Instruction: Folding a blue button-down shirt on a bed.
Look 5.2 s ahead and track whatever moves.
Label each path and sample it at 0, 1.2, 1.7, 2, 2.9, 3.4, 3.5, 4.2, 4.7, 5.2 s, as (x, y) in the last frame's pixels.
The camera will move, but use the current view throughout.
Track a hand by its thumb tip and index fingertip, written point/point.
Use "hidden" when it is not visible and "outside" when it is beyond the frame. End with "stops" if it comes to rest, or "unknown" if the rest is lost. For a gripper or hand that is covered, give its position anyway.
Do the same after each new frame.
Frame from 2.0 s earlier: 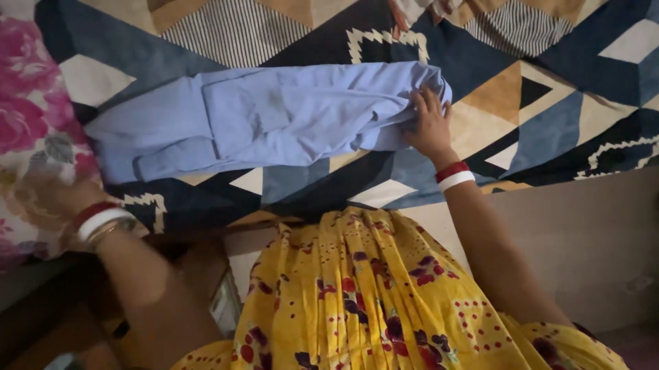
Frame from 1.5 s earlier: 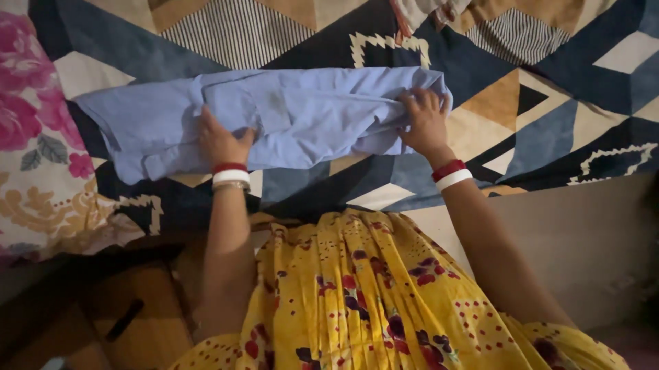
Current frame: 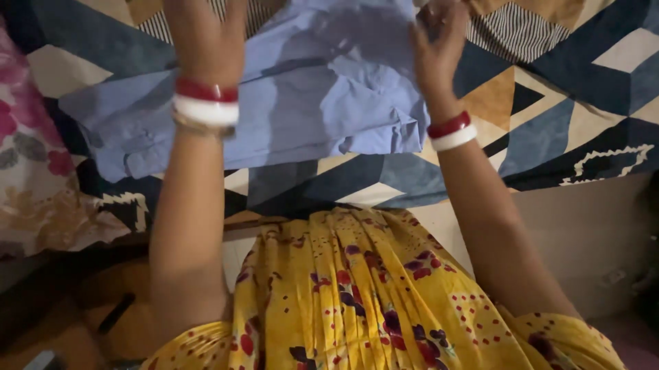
blue button-down shirt: (283, 108) (269, 99) (282, 94) (256, 78) (254, 96) (253, 102) (252, 100) (252, 93) (258, 92) (251, 89)
right hand: (412, 27)/(428, 14) (421, 128)/(418, 126) (417, 134)/(419, 124) (423, 130)/(424, 121) (436, 126)/(429, 119) (430, 148)/(430, 137) (427, 147)/(425, 138) (390, 148)/(391, 122) (388, 149)/(388, 136) (322, 118)/(323, 111)

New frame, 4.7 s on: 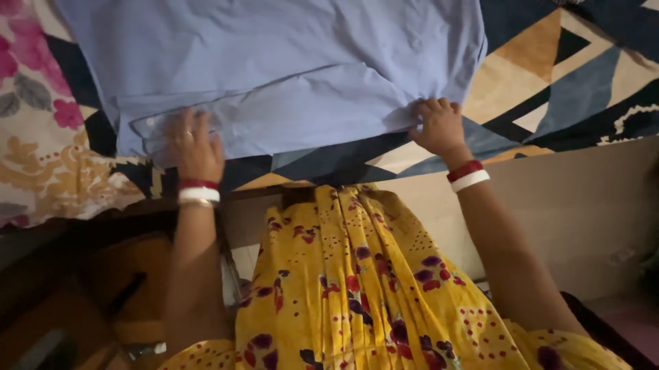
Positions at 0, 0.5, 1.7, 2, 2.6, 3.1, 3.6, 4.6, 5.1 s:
blue button-down shirt: (273, 57) (265, 53) (265, 39) (266, 41) (283, 46) (268, 42) (254, 35) (277, 42) (271, 55)
left hand: (222, 139)/(210, 117) (183, 140)/(169, 121) (198, 134)/(155, 103) (171, 138)/(120, 133) (166, 117)/(160, 129) (121, 112)/(81, 96) (145, 110)/(95, 87) outside outside
right hand: (415, 126)/(416, 111) (343, 88)/(345, 80) (349, 128)/(364, 84) (352, 130)/(366, 90) (345, 135)/(352, 96) (330, 126)/(338, 86) (342, 123)/(359, 81) outside outside

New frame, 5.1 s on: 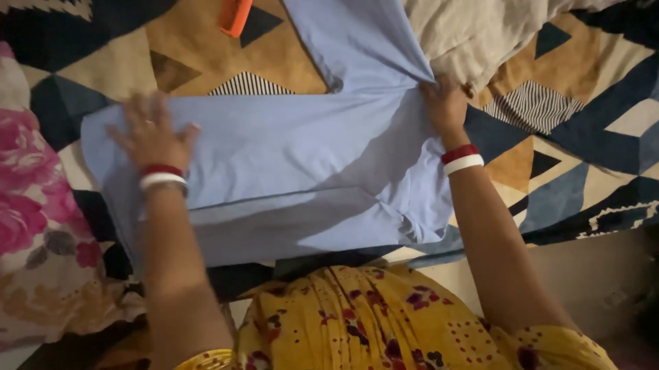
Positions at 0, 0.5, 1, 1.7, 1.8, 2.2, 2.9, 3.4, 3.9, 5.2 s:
blue button-down shirt: (288, 164) (288, 165) (294, 177) (296, 174) (298, 169) (305, 168) (308, 192) (329, 191) (325, 175) (294, 195)
left hand: (198, 128)/(160, 92) (127, 123)/(118, 115) (120, 175)/(124, 167) (166, 169)/(162, 160) (195, 126)/(184, 108) outside (127, 304)/(159, 316) outside/(356, 347) (416, 318)/(422, 287) (132, 168)/(124, 175)
right hand: (425, 84)/(433, 80) (430, 88)/(427, 79) (442, 131)/(439, 124) (415, 150)/(420, 138) (413, 147)/(418, 133) (415, 153)/(419, 144) (412, 174)/(407, 163) (435, 184)/(422, 161) (404, 287)/(391, 257) (451, 147)/(465, 145)

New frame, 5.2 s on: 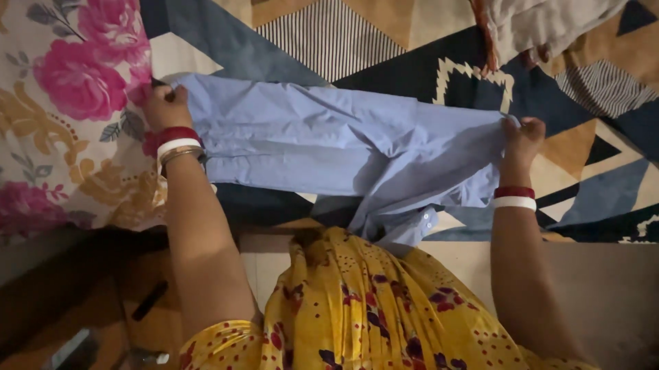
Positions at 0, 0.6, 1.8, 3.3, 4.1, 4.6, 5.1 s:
blue button-down shirt: (335, 142) (333, 146) (330, 146) (348, 135) (361, 137) (378, 137) (377, 142)
left hand: (183, 85)/(175, 92) (184, 79)/(176, 84) (154, 68)/(153, 72) (232, 115)/(202, 101) (401, 250)/(409, 251) (428, 280)/(449, 277) (415, 243)/(420, 239)
right hand: (508, 119)/(523, 119) (506, 123)/(509, 128) (522, 114)/(524, 119) (468, 174)/(482, 158) (458, 188)/(452, 177) (441, 214)/(438, 191) (424, 277)/(425, 247)

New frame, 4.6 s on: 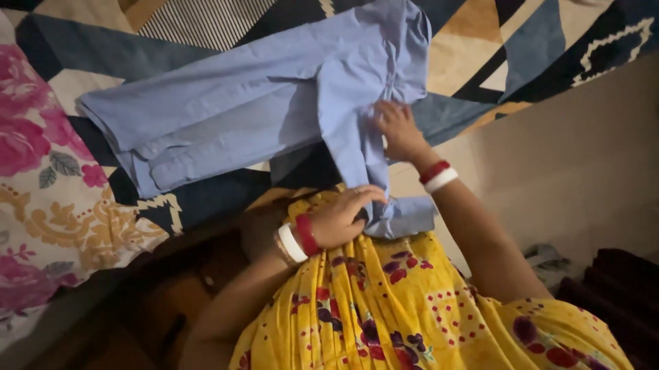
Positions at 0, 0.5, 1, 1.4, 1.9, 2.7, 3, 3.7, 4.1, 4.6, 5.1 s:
blue button-down shirt: (273, 95) (273, 100) (274, 99) (283, 100) (277, 102) (271, 102) (272, 102) (273, 108) (272, 120) (271, 123) (264, 123)
left hand: (364, 217)/(381, 206) (353, 184)/(356, 179) (366, 209)/(376, 185) (353, 205)/(362, 198) (359, 234)/(367, 221) (380, 227)/(383, 226) (346, 178)/(350, 180) (230, 114)/(237, 112) (205, 122)/(207, 122) (144, 146)/(144, 150) (111, 155)/(80, 153)
right hand: (386, 142)/(372, 121) (378, 212)/(369, 183) (403, 225)/(397, 194) (385, 175)/(378, 152) (397, 173)/(383, 166) (403, 99)/(400, 104) (391, 115)/(390, 120) (402, 62)/(403, 63) (414, 53)/(414, 59) (420, 43)/(416, 38) (414, 29)/(415, 28)

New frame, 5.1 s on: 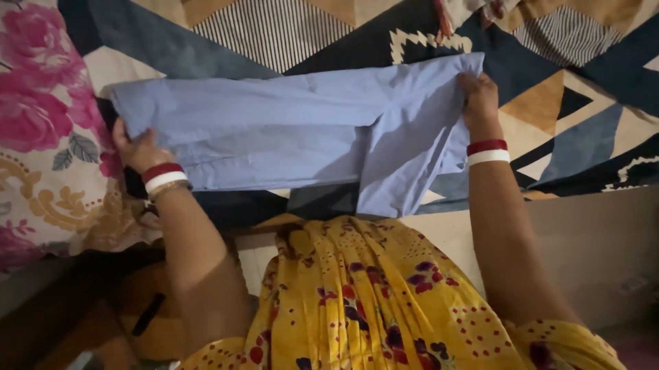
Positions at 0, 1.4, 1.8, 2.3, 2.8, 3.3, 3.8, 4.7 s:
blue button-down shirt: (304, 128) (340, 117) (345, 126) (346, 134) (352, 134) (340, 120) (347, 125) (385, 135)
left hand: (150, 126)/(120, 117) (131, 85)/(167, 85) (141, 78)/(173, 104) (166, 87)/(166, 90) (247, 142)/(226, 105) (373, 177)/(360, 150) (420, 195)/(416, 178) (369, 171)/(355, 149)
right hand: (461, 75)/(461, 75) (191, 151)/(184, 134) (195, 154)/(193, 146) (203, 184)/(183, 160) (372, 198)/(389, 179) (424, 203)/(428, 202) (412, 239)/(414, 238) (442, 186)/(429, 166)

